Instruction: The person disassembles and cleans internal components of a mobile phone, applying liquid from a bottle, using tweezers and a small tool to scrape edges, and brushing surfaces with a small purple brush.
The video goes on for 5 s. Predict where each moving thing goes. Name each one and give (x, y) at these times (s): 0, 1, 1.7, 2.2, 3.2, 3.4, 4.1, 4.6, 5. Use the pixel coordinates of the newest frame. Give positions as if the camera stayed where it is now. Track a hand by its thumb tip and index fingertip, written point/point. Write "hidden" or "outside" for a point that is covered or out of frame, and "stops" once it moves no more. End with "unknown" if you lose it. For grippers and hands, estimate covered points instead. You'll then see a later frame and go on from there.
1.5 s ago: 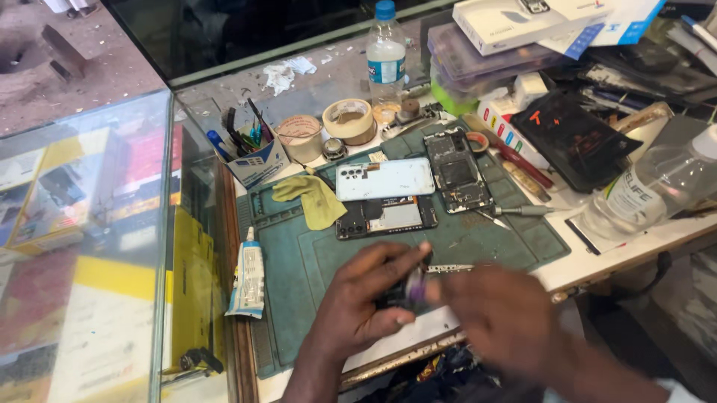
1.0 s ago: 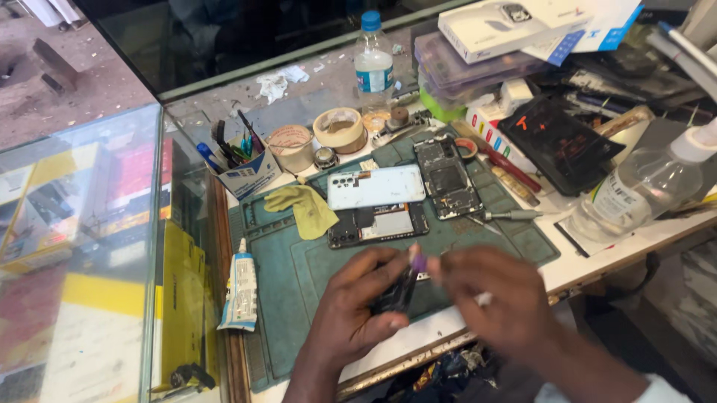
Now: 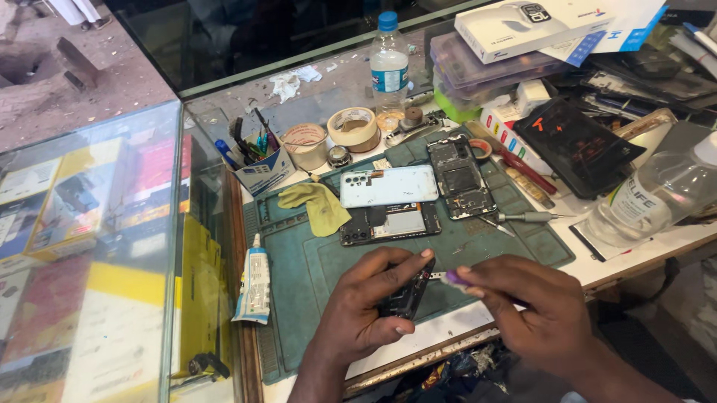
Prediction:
opened phone chassis with copper patch: (406, 298) (411, 300) (412, 291) (401, 298) (435, 297) (433, 297) (396, 261) (402, 262) (395, 306)
purple toothbrush: (459, 280) (445, 282) (436, 263) (425, 294) (507, 170) stops
left hand: (413, 333)/(425, 253) (439, 333)/(437, 256) (435, 324)/(426, 253) (426, 327)/(427, 253) (465, 343)/(450, 236) (462, 340)/(446, 237) (368, 264)/(345, 225) (363, 264)/(345, 238) (351, 263)/(416, 273)
right hand: (481, 287)/(465, 268) (477, 297)/(456, 278) (459, 290)/(445, 277) (454, 295)/(440, 285) (471, 294)/(453, 254) (462, 301)/(451, 254) (455, 296)/(451, 246) (461, 294)/(456, 242) (460, 274)/(446, 235)

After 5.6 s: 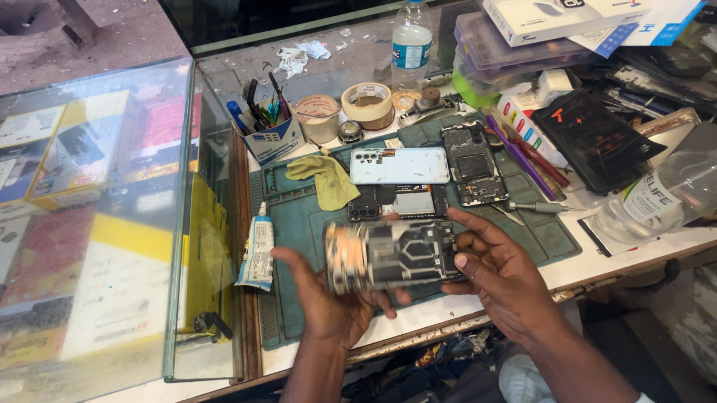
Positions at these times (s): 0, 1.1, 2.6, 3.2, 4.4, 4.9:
opened phone chassis with copper patch: (392, 254) (378, 239) (370, 239) (368, 239) (368, 238) (363, 241)
left hand: (276, 256)/(385, 231) (421, 275)/(405, 222) (406, 274)/(394, 218) (405, 275)/(393, 220) (401, 274)/(394, 219) (404, 275)/(393, 228)
right hand: (455, 258)/(449, 216) (440, 263)/(436, 249) (444, 256)/(429, 249) (441, 260)/(431, 253) (438, 261)/(434, 253) (436, 268)/(433, 259)

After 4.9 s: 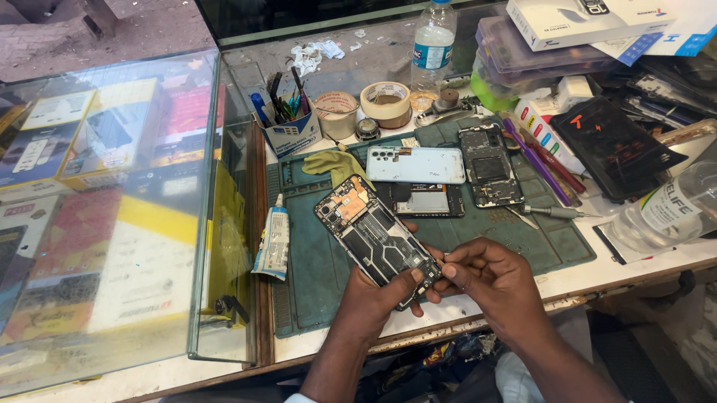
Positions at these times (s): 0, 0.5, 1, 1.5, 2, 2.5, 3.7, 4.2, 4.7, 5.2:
opened phone chassis with copper patch: (378, 238) (370, 237) (349, 242) (363, 244) (364, 243) (368, 245) (368, 243) (363, 243) (359, 242) (351, 241)
purple toothbrush: (538, 162) (538, 162) (538, 162) (532, 161) (544, 165) (461, 273) (473, 263) (460, 274) (461, 279) (454, 274)
left hand: (419, 274)/(408, 227) (411, 271)/(403, 223) (383, 274)/(381, 226) (380, 268)/(392, 235) (382, 270)/(394, 238) (382, 270)/(399, 241) (381, 269)/(399, 239) (377, 270)/(392, 237) (376, 270)/(388, 237) (373, 267)/(382, 234)
right hand: (450, 270)/(448, 260) (515, 230)/(514, 219) (571, 182)/(569, 160) (544, 156)/(546, 134) (540, 171)/(532, 151) (471, 281)/(455, 264) (470, 278)/(457, 259) (465, 283)/(454, 262) (470, 292)/(455, 273) (444, 296)/(436, 278)

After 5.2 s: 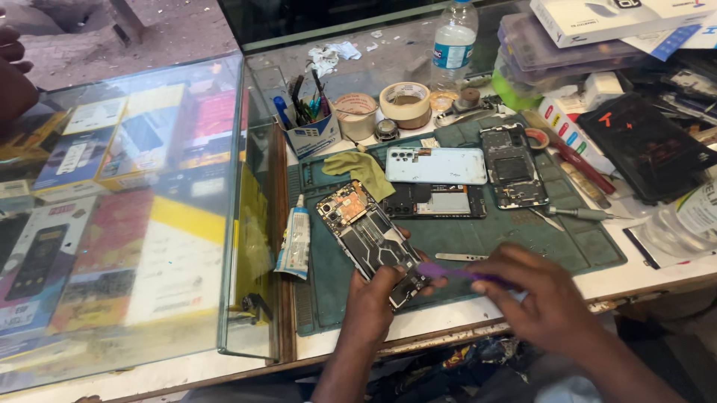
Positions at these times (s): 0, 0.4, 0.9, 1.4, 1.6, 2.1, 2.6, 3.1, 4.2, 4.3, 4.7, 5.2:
opened phone chassis with copper patch: (373, 242) (368, 240) (367, 242) (367, 244) (362, 246) (356, 244) (375, 246) (391, 251) (375, 244) (379, 244) (377, 247) (373, 248)
purple toothbrush: (479, 278) (464, 286) (482, 282) (522, 258) (586, 254) outside (571, 375) (509, 352) (583, 252) (588, 245) (462, 275) (462, 283)
clear spray bottle with white nozzle: (692, 219) (692, 219) (692, 219) (692, 219) (692, 219) outside (570, 316) (509, 310) (709, 208) stops
left hand: (396, 269)/(405, 235) (389, 266)/(401, 234) (389, 265)/(399, 231) (389, 267)/(398, 229) (392, 263)/(396, 231) (390, 263)/(387, 228) (421, 263)/(406, 224) (437, 274)/(423, 228) (410, 262)/(405, 227) (415, 262)/(408, 229) (416, 263)/(407, 228) (413, 266)/(401, 232)
right hand: (469, 300)/(461, 281) (465, 294)/(455, 273) (488, 287)/(480, 268) (517, 271)/(513, 248) (582, 263)/(593, 249) (686, 216)/outside (533, 354)/(558, 262) (477, 361)/(478, 240) (677, 259)/(704, 233) (620, 272)/(619, 253) (471, 281)/(469, 275) (470, 288)/(468, 284)

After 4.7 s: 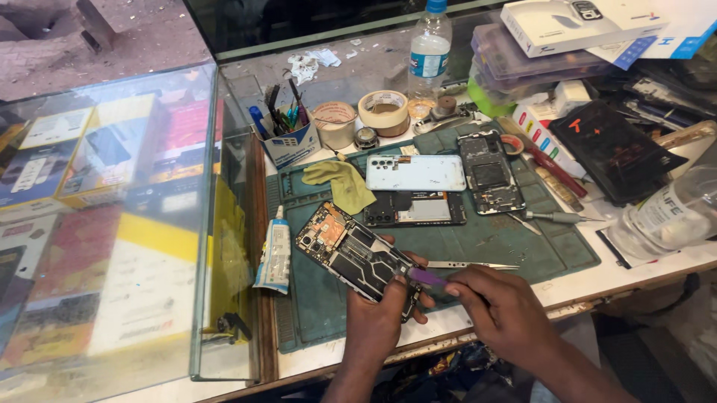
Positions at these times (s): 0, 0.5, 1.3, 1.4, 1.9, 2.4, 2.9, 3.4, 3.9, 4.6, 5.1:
opened phone chassis with copper patch: (358, 260) (355, 260) (345, 260) (349, 259) (356, 257) (360, 260) (370, 259) (393, 262) (407, 266) (405, 277) (426, 294)
purple toothbrush: (445, 284) (445, 292) (485, 277) (464, 283) (461, 252) (456, 256) (471, 243) (489, 247) (467, 256) (471, 267) (488, 241)
left hand: (398, 275)/(388, 238) (395, 277)/(382, 243) (383, 271)/(372, 238) (388, 272)/(376, 240) (394, 267)/(381, 241) (392, 274)/(386, 243) (401, 275)/(398, 244) (418, 295)/(424, 252) (429, 300)/(433, 268) (399, 260)/(410, 257) (439, 281)/(433, 253)
right hand: (453, 291)/(451, 284) (453, 297)/(451, 293) (485, 285)/(481, 279) (471, 291)/(470, 282) (460, 262)/(460, 259) (461, 261)/(462, 258) (473, 249)/(473, 247) (453, 259)/(446, 244) (432, 265)/(430, 247) (437, 281)/(437, 264) (502, 246)/(495, 230)

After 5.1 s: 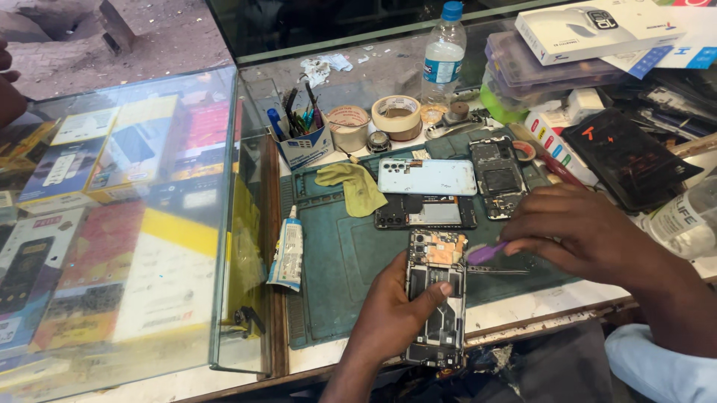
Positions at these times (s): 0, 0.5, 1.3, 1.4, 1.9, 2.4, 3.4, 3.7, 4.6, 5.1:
opened phone chassis with copper patch: (436, 298) (437, 307) (435, 307) (435, 309) (431, 307) (419, 295) (413, 280) (413, 279) (413, 267) (411, 263)
purple toothbrush: (500, 247) (484, 263) (478, 266) (479, 264) (473, 277) (601, 183) (558, 252) (575, 241) (565, 213) (578, 212)
left hand: (449, 286)/(444, 258) (450, 296)/(449, 268) (448, 294)/(447, 268) (448, 296)/(445, 263) (445, 295)/(443, 262) (429, 277)/(426, 255) (415, 260)/(411, 246) (414, 259)/(410, 245) (407, 261)/(404, 238) (404, 259)/(399, 235)
right hand: (514, 253)/(506, 237) (496, 267)/(494, 250) (493, 266)/(500, 250) (494, 266)/(497, 251) (494, 278)/(494, 264) (609, 193)/(599, 191) (558, 261)/(549, 236) (570, 250)/(567, 226) (543, 217)/(541, 197) (473, 297)/(460, 281)

